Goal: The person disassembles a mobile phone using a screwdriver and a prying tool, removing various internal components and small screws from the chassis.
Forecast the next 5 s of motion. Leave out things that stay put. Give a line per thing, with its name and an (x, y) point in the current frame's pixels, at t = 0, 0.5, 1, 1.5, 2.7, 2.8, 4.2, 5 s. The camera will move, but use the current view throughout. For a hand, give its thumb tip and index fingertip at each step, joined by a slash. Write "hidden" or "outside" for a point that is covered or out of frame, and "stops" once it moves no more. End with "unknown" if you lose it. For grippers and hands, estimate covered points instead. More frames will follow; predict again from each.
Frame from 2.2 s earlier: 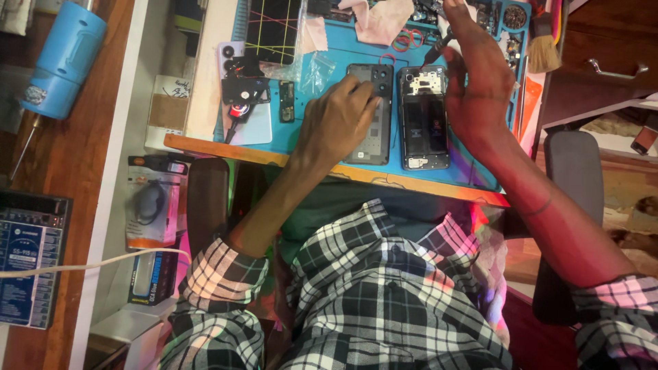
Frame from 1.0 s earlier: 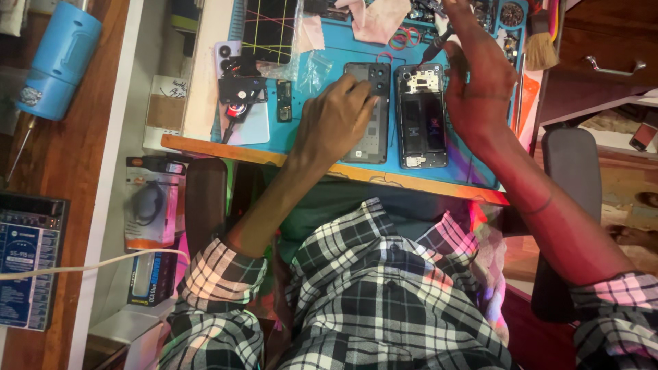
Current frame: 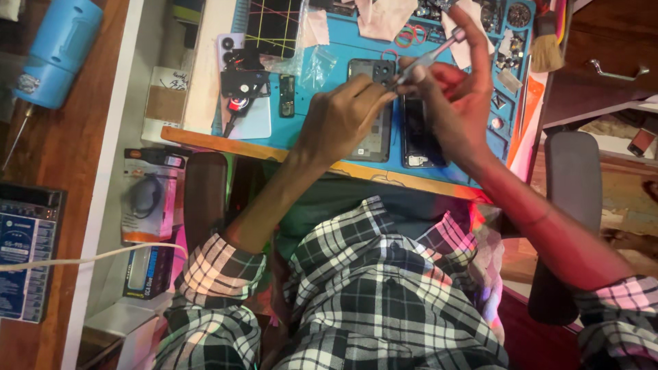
precision screwdriver: (426, 59) (451, 34) (434, 41) (436, 37) (433, 38) (430, 41) (432, 40) (439, 32)
left hand: (392, 102)/(381, 96) (383, 96)/(368, 92) stops
right hand: (421, 71)/(467, 14) (442, 49)/(489, 4) (426, 51)/(430, 20) (452, 46)/(452, 18) (437, 44)/(439, 0) (447, 47)/(435, 5) (451, 46)/(440, 7) (434, 43)/(453, 2)

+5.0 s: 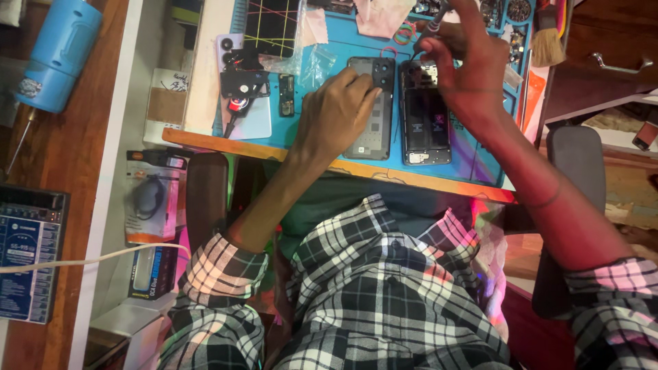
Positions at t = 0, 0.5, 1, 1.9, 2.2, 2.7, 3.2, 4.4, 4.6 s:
precision screwdriver: (433, 27) (414, 45) (436, 28) (420, 45) stops
left hand: (379, 92)/(367, 90) (379, 90)/(374, 85) (376, 91)/(370, 87) (368, 99)/(363, 93) (369, 100)/(364, 94) (368, 102)/(362, 98) (371, 103)/(362, 97) (376, 96)/(369, 92) (378, 97)/(370, 91)
right hand: (429, 37)/outside (413, 53)/outside (429, 42)/outside (444, 46)/(416, 19) (451, 43)/(417, 6) (446, 49)/(426, 6) (446, 47)/(418, 7) (441, 52)/(416, 7) (419, 52)/(418, 0)

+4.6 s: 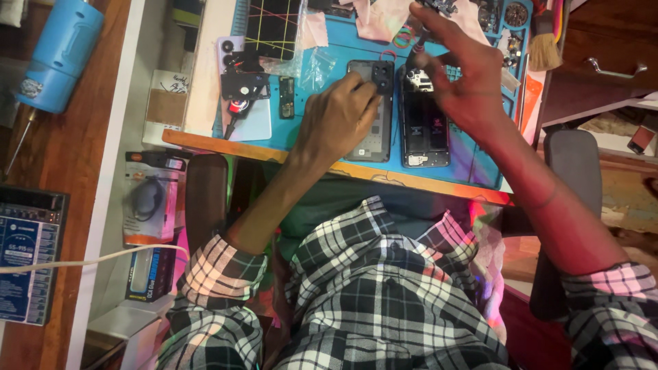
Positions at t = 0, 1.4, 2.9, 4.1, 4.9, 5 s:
precision screwdriver: (418, 46) (429, 42) stops
left hand: (379, 100)/(371, 94) (382, 102)/(370, 96) (379, 104)/(369, 96) (345, 87)/(360, 74) (354, 88)/(362, 87) (363, 97)/(367, 88)
right hand: (420, 56)/(419, 6) (424, 54)/(433, 11) (454, 47)/(427, 9) (438, 48)/(430, 5) (450, 47)/(431, 7) (432, 54)/(429, 5)

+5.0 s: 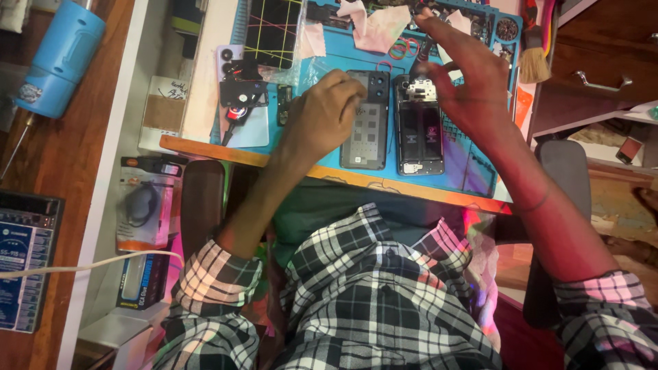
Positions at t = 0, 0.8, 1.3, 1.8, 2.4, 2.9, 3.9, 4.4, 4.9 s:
left hand: (358, 105)/(362, 96) (360, 109)/(358, 99) (361, 115)/(358, 102) (364, 118)/(359, 100) (379, 110)/(370, 98) (382, 109)/(378, 101) (377, 110)/(370, 106) stops
right hand: (424, 64)/(421, 18) (438, 59)/(423, 21) (441, 65)/(423, 18) (431, 59)/(425, 18) (423, 61)/(438, 13) (417, 68)/(449, 9) (422, 59)/(443, 14) stops

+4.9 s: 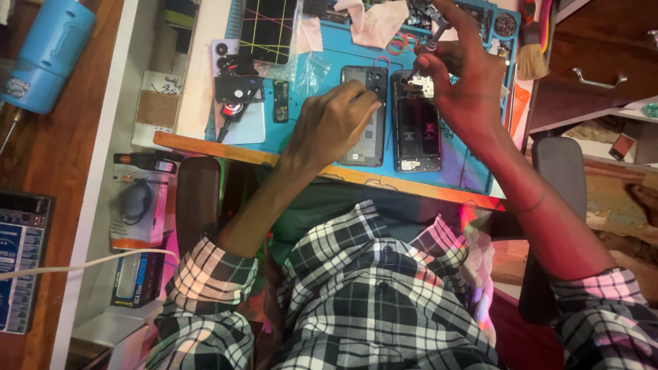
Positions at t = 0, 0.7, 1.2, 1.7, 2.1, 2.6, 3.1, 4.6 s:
precision screwdriver: (433, 43) (431, 51) (434, 49) (467, 32) (484, 31) (484, 29) (483, 106) (472, 145)
left hand: (377, 109)/(372, 102) (394, 99)/(390, 90) (400, 88)/(393, 82) (401, 90)/(403, 75) (397, 80)/(408, 72) (394, 77)/(405, 71) (395, 74)/(394, 71) (365, 98)/(361, 95)
right hand: (423, 55)/(444, 7) (432, 52)/(457, 7) (432, 51)/(456, 8) (463, 36)/outside (488, 21)/(513, 4) (489, 18)/(513, 10) (482, 105)/(503, 62) (474, 147)/(489, 118)

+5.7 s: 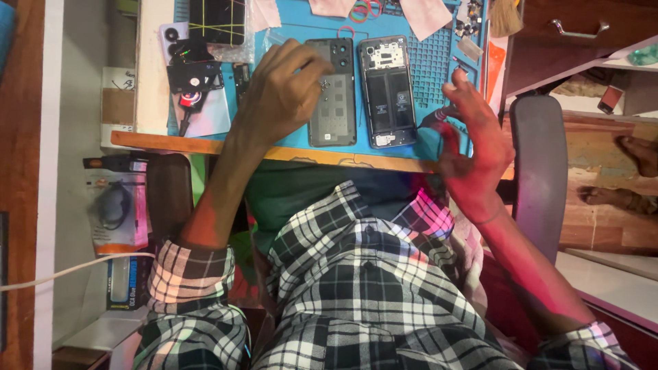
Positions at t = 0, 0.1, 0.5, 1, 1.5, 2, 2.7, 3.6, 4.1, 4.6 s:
precision screwdriver: (441, 116) (442, 116) (441, 115) (448, 114) (448, 111) (433, 124) (434, 122) (439, 119) (433, 125) (429, 125)
left hand: (312, 81)/(323, 72) (314, 86)/(317, 85) (396, 124)/(388, 119) (419, 139)/(413, 128) (371, 103)/(355, 95) (334, 100)/(312, 82) (328, 58)/(318, 55) (390, 153)/(385, 127) stops
right hand: (449, 126)/(450, 89) (465, 126)/(455, 88) (447, 123)/(453, 88) (439, 119)/(477, 79) (442, 117)/(473, 76) (418, 132)/(439, 99) (430, 129)/(438, 105) (447, 124)/(457, 87) (437, 130)/(439, 100) (447, 131)/(433, 101)

